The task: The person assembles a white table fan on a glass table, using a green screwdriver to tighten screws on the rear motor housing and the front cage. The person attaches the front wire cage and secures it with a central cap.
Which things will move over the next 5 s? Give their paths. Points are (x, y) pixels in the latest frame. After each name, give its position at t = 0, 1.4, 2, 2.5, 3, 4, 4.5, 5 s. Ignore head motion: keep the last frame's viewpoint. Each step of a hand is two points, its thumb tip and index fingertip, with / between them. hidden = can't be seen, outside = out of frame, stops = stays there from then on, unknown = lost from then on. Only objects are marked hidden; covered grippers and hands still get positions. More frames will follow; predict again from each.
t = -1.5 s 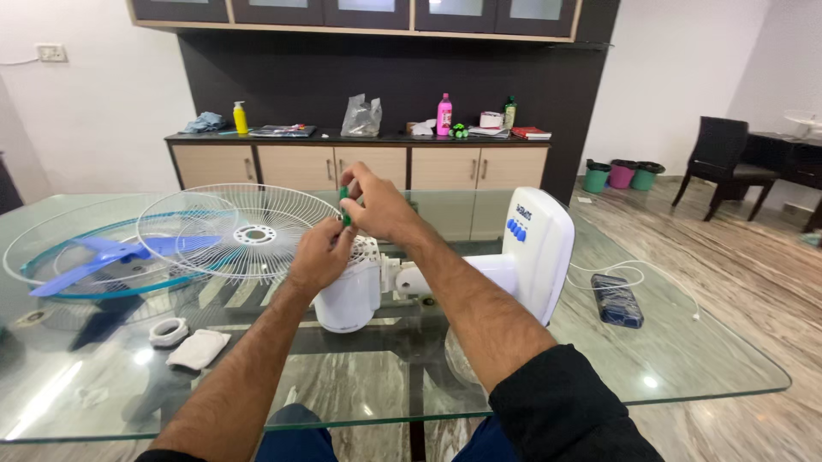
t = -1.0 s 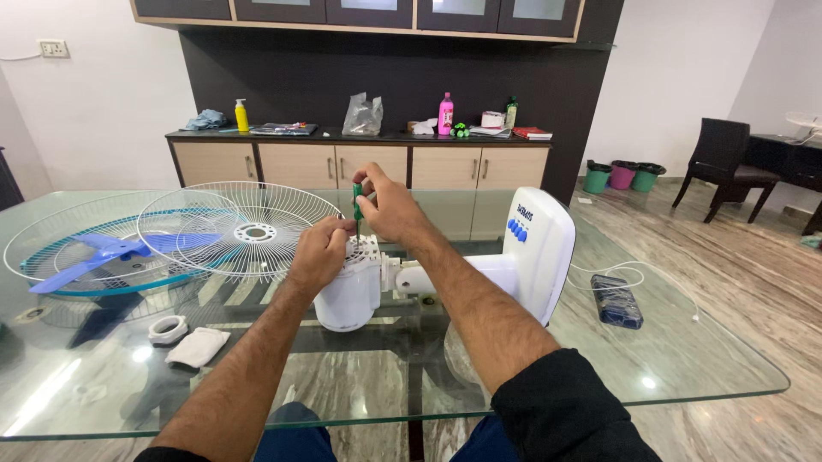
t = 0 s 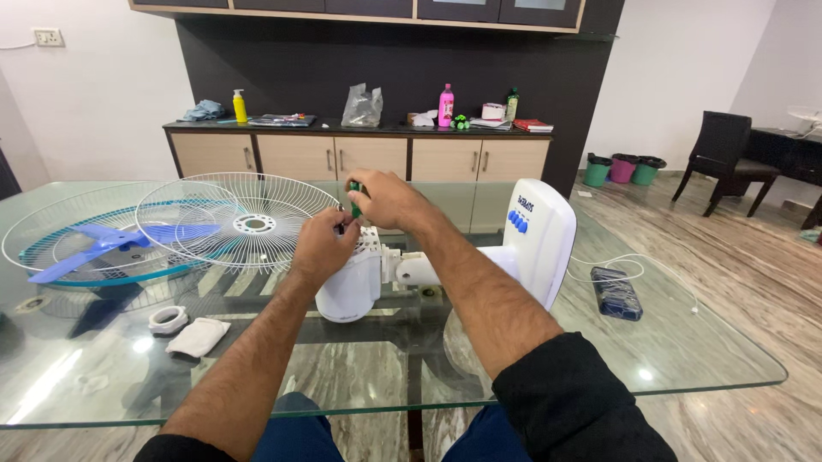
green screwdriver: (355, 208) (366, 214) (355, 191) (357, 196) (354, 197) hidden hidden hidden
white wire fan cage: (245, 222) (245, 222) (245, 222) (245, 222) (245, 222) (245, 222) (246, 215) (269, 153)
white table fan body: (480, 264) (480, 264) (480, 264) (480, 264) (480, 264) (446, 266) stops
left hand: (360, 226)/(355, 223) (367, 232)/(359, 231) (362, 228)/(354, 221) (365, 231)/(358, 226) (362, 232)/(357, 227) (245, 278)/(228, 265) (249, 257)/(230, 252) (223, 177)/(195, 179)
right hand: (351, 197)/(350, 193) (359, 196)/(367, 197) (348, 203)/(360, 193) (349, 203)/(357, 198) (344, 194)/(358, 197) (404, 240)/(417, 257) (401, 232)/(418, 238) (406, 230)/(426, 230)

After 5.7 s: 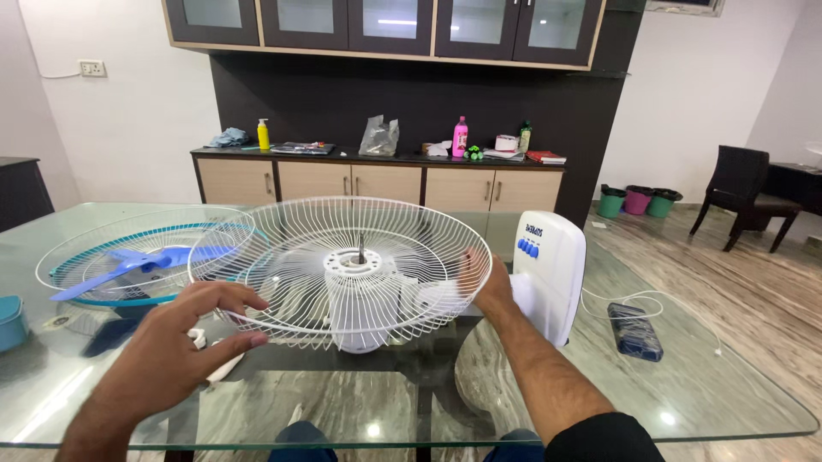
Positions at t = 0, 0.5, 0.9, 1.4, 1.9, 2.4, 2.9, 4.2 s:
white wire fan cage: (347, 267) (352, 271) (358, 276) (356, 273) (373, 261) stops
white plastic ring cap: (197, 338) (197, 338) (197, 338) (197, 338) (197, 338) (197, 338) (187, 340) (383, 247)
left hand: (266, 338)/(249, 317) (257, 327)/(250, 300) (350, 286)/(348, 266) (350, 304)/(358, 278) (368, 288)/(373, 264) (327, 215)/(329, 211) (200, 353)/(192, 331) (381, 273)/(365, 223)
right hand: (462, 260)/(462, 259) (502, 229)/(486, 232) (498, 227)/(484, 235) (490, 241)/(479, 238) (468, 303)/(468, 264) (474, 312)/(480, 295) (464, 325)/(461, 320) (401, 233)/(391, 214)

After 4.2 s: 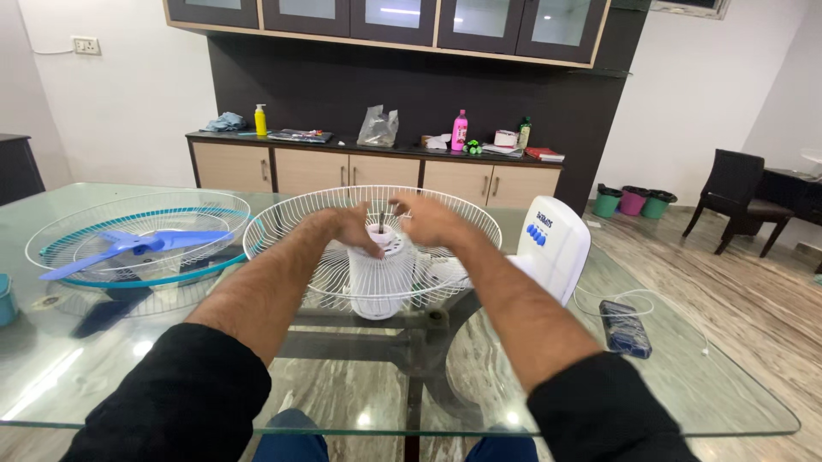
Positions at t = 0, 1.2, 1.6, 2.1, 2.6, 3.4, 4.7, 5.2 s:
white plastic ring cap: (380, 234) (378, 238) (381, 237) (377, 236) (380, 235) (384, 234) (381, 242) (385, 255)
left hand: (378, 260)/(363, 210) (373, 261)/(367, 232) (373, 256)/(365, 225) (371, 246)/(372, 224) (379, 238)/(366, 224) (380, 242)/(359, 230) (363, 254)/(373, 237) (369, 267)/(371, 245)
right hand: (399, 220)/(389, 200) (399, 227)/(391, 209) (402, 229)/(397, 216) (393, 238)/(387, 220) (394, 241)/(388, 218) (383, 242)/(380, 221) (383, 253)/(390, 241) (394, 259)/(391, 213)

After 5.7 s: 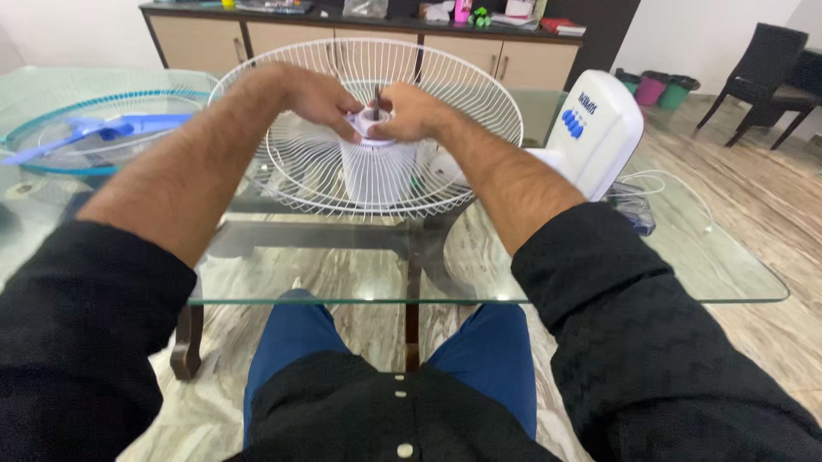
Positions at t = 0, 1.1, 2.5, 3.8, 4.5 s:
white wire fan cage: (370, 128) (378, 136) (367, 128) (355, 147) (362, 132)
white plastic ring cap: (372, 121) (382, 128) (368, 117) (360, 137) (364, 125)
white table fan body: (524, 159) (484, 205) (500, 167) (462, 199) (489, 176)
left hand: (356, 145)/(358, 124) (372, 151)/(364, 130) (359, 143)/(362, 108) (348, 156)/(344, 140) (367, 148)/(354, 109)
right hand: (374, 137)/(375, 114) (380, 148)/(386, 123) (375, 134)/(391, 121) (364, 150)/(383, 141) (366, 146)/(372, 110)

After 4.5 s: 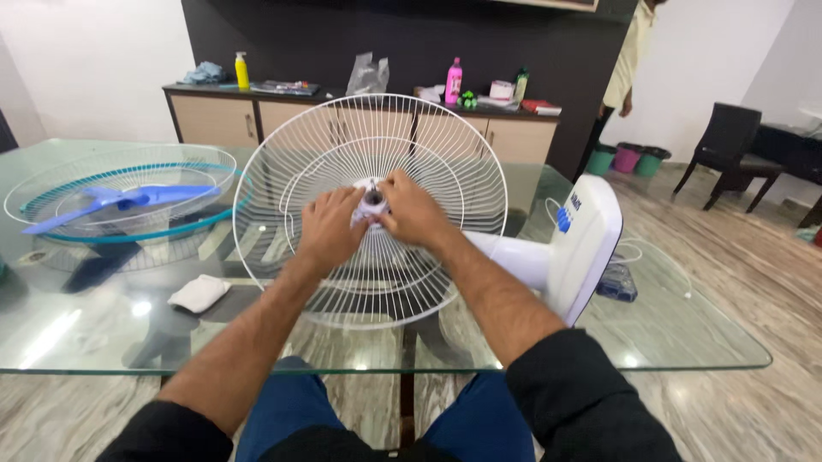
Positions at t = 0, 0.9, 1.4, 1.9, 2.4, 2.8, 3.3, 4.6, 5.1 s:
white wire fan cage: (370, 209) (368, 208) (367, 204) (374, 190) (373, 201) (366, 208) (370, 209) stops
right hand: (373, 221)/(380, 190) (362, 225)/(386, 193) (363, 221)/(383, 187) (369, 209)/(384, 178) (394, 217)/(394, 189) (387, 222)/(393, 189) (379, 224)/(385, 186) (393, 231)/(395, 192) (393, 229)/(397, 192)

